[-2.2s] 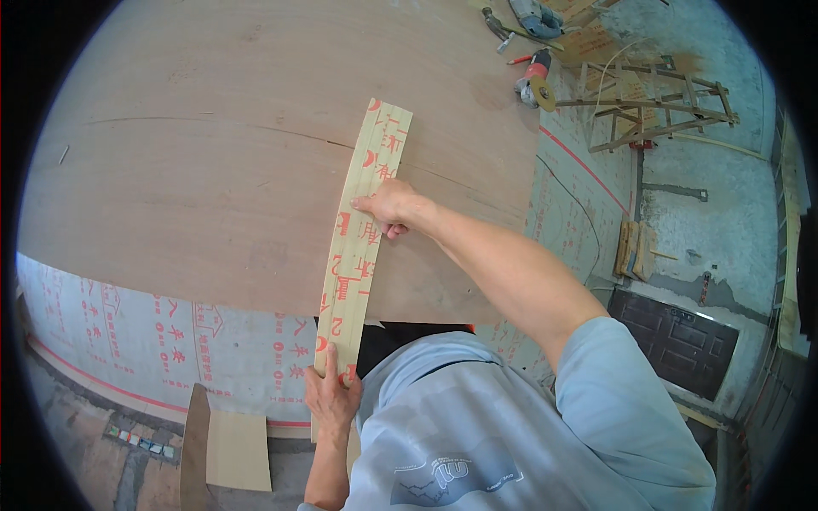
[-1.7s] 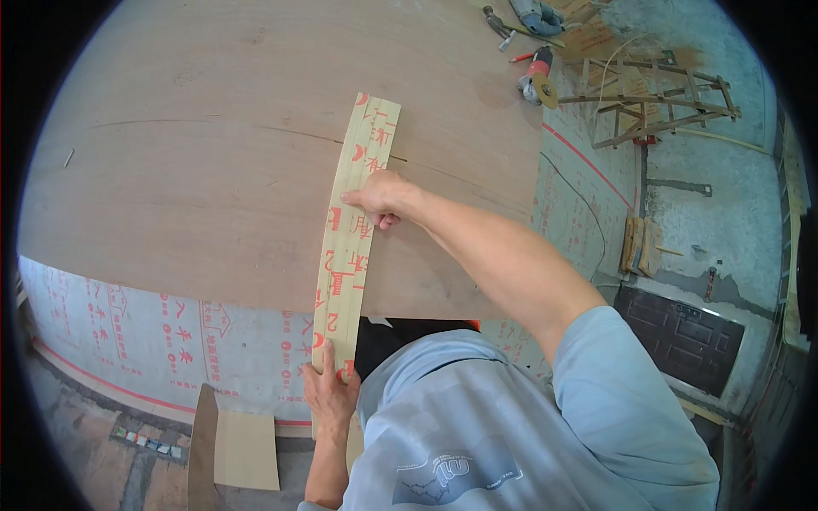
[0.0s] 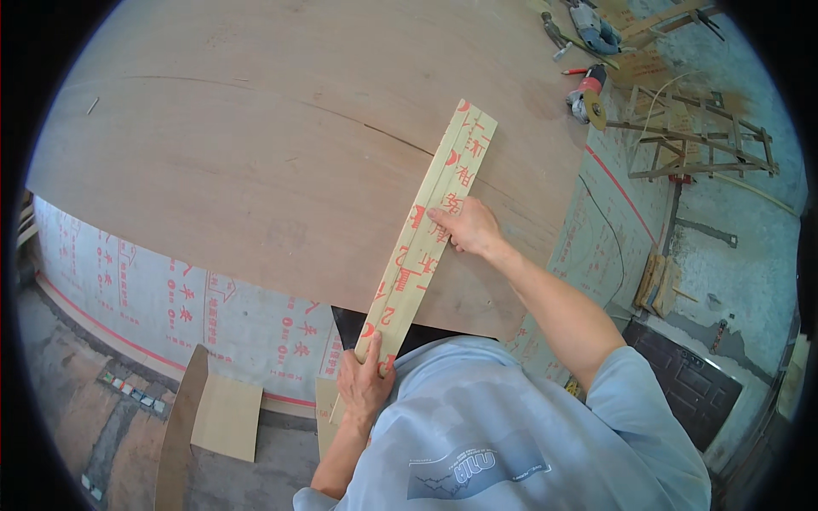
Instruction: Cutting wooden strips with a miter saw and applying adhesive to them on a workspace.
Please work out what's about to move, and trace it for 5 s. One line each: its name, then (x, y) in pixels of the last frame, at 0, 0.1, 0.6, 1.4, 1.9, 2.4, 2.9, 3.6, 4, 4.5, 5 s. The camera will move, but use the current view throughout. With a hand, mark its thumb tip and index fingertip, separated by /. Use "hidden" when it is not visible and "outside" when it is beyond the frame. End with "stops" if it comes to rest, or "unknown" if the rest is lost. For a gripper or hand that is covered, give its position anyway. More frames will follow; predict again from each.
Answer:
long pale wooden strip with red printed characters: (417, 253) (415, 253) (407, 249) (398, 246) (390, 245) (381, 241) (343, 234) (424, 245) (421, 245) (417, 242) (410, 238)
left hand: (388, 370)/(377, 333) (387, 369)/(376, 333) (382, 371)/(369, 333) (372, 370)/(357, 331) (368, 369)/(353, 330) (361, 367)/(345, 328) (336, 363)/(312, 326) (387, 365)/(379, 325) (387, 363)/(378, 325) (385, 364)/(375, 324) (380, 363)/(368, 322)
right hand: (430, 211)/(439, 219) (429, 211)/(438, 218) (420, 211)/(427, 210) (404, 207)/(417, 214) (398, 192)/(420, 209) (386, 189)/(410, 198) (354, 188)/(370, 187) (436, 218)/(441, 223) (433, 213)/(441, 221) (423, 201)/(438, 215) (414, 198)/(431, 216)

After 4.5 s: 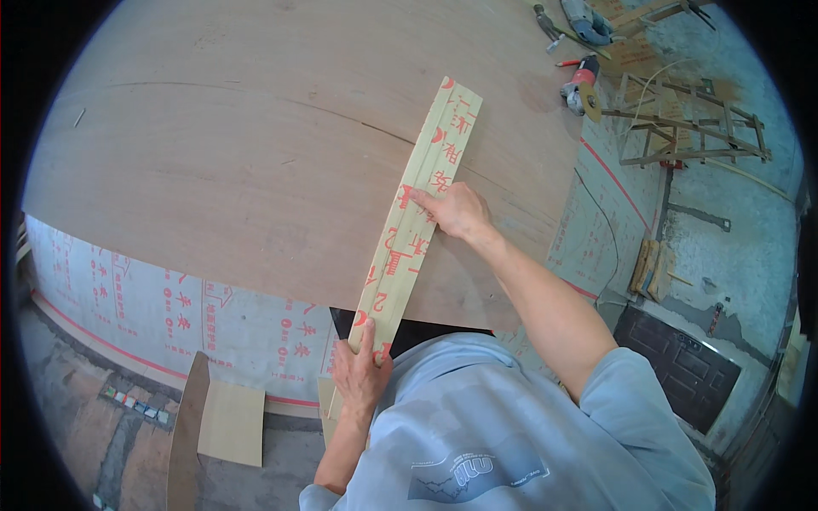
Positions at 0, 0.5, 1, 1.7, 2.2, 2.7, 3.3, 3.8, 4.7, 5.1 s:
long pale wooden strip with red printed characters: (406, 235) (400, 231) (395, 233) (392, 228) (349, 221) (432, 240) (418, 230) (410, 227) (397, 223) (395, 224)
left hand: (381, 359)/(368, 320) (376, 359)/(362, 318) (373, 358)/(359, 319) (370, 359)/(353, 320) (347, 361)/(319, 321) (402, 357)/(393, 318) (388, 354)/(378, 314) (383, 352)/(371, 312) (376, 350)/(360, 310) (373, 350)/(360, 310)
right hand: (411, 192)/(427, 207) (402, 190)/(420, 208) (399, 189)/(415, 199) (396, 184)/(418, 200) (358, 190)/(373, 184) (449, 225)/(454, 226) (428, 217)/(434, 222) (414, 205)/(422, 216) (396, 194)/(416, 203) (396, 194)/(415, 205)

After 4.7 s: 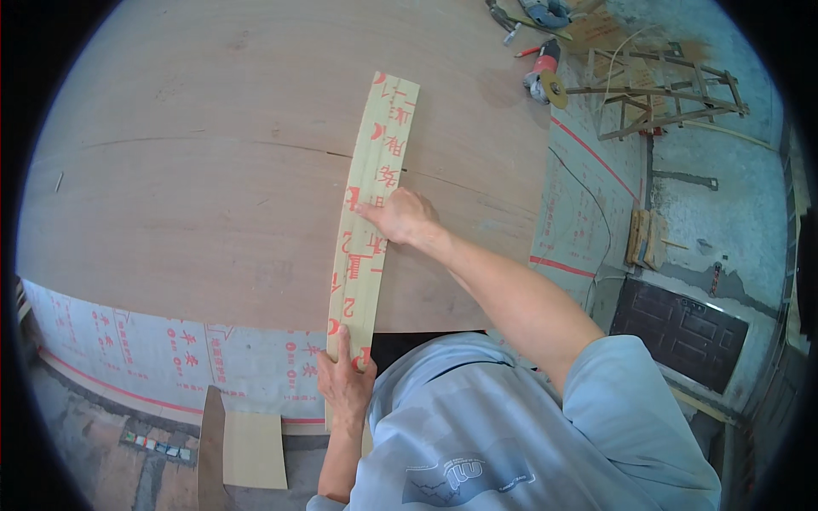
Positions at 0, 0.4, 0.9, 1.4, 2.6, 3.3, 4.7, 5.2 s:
long pale wooden strip with red printed characters: (364, 238) (361, 238) (336, 229) (404, 232) (394, 230) (382, 229) (333, 220) (374, 221)
left hand: (364, 362)/(341, 326) (362, 362)/(340, 326) (351, 361)/(320, 325) (392, 356)/(371, 317) (388, 353)/(370, 314) (379, 355)/(356, 314) (354, 350)/(321, 313) (368, 350)/(342, 307)
right hand: (357, 210)/(381, 215) (357, 210)/(379, 217) (336, 202)/(361, 207) (413, 220)/(417, 220) (392, 218)/(404, 220) (373, 210)/(390, 215) (324, 193)/(354, 212) (377, 219)/(384, 218)

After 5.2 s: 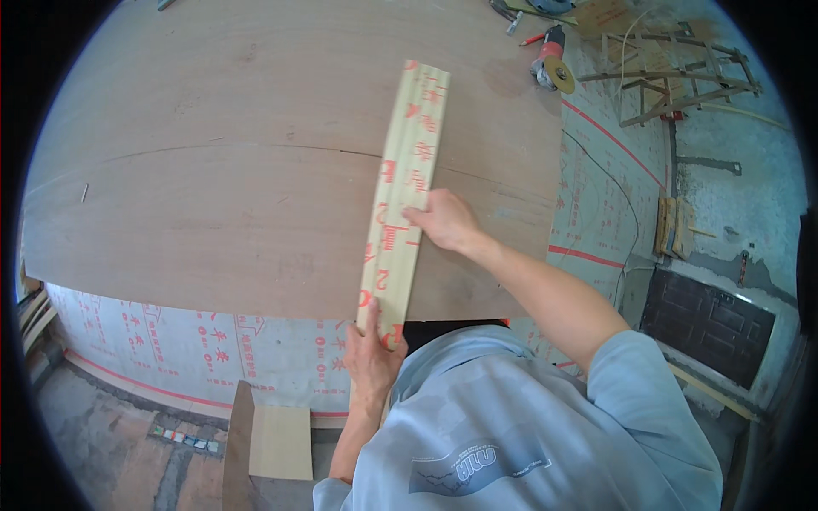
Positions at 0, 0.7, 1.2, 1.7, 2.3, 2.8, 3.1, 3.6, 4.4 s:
left hand: (395, 340)/(369, 299) (407, 333)/(386, 296) (401, 357)/(378, 326) (401, 355)/(381, 324) (399, 357)/(381, 324) (394, 357)/(374, 325) (393, 356)/(371, 326) (393, 358)/(371, 327) (399, 362)/(370, 327)
right hand: (401, 212)/(408, 211) (412, 251)/(376, 244) (409, 249)/(375, 243) (413, 244)/(401, 221) (388, 212)/(417, 223) (379, 214)/(410, 217) (376, 211)/(407, 215) (372, 212)/(405, 215) (400, 217)/(403, 211)

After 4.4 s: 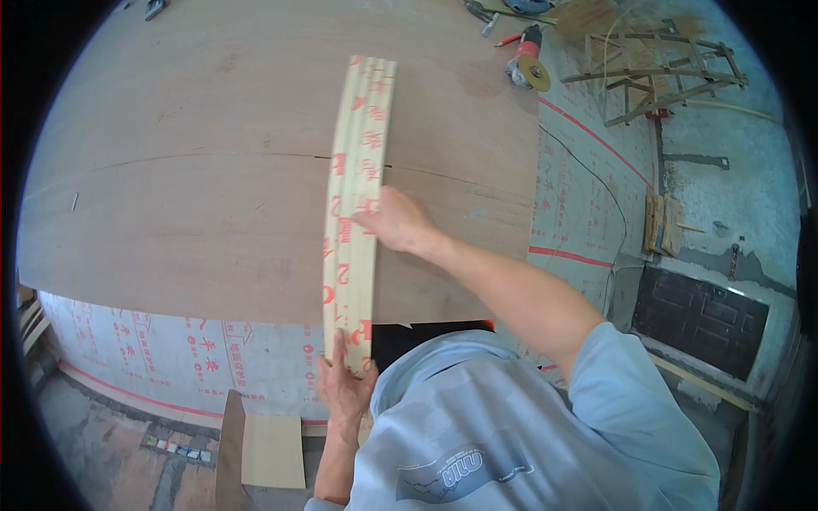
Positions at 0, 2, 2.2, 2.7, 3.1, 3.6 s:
long pale wooden strip with red printed characters: (351, 211) (367, 203) (362, 202) (352, 203) (342, 199) (340, 197)
left hand: (369, 366)/(337, 329) (370, 354)/(346, 318) (370, 353)/(343, 317) (362, 353)/(335, 316) (358, 350)/(329, 316) (358, 357)/(323, 321)
right hand: (362, 217)/(366, 211) (359, 216)/(378, 218) (348, 211)/(366, 213) (338, 207)/(363, 211) (327, 204)/(358, 213) (337, 210)/(357, 206)

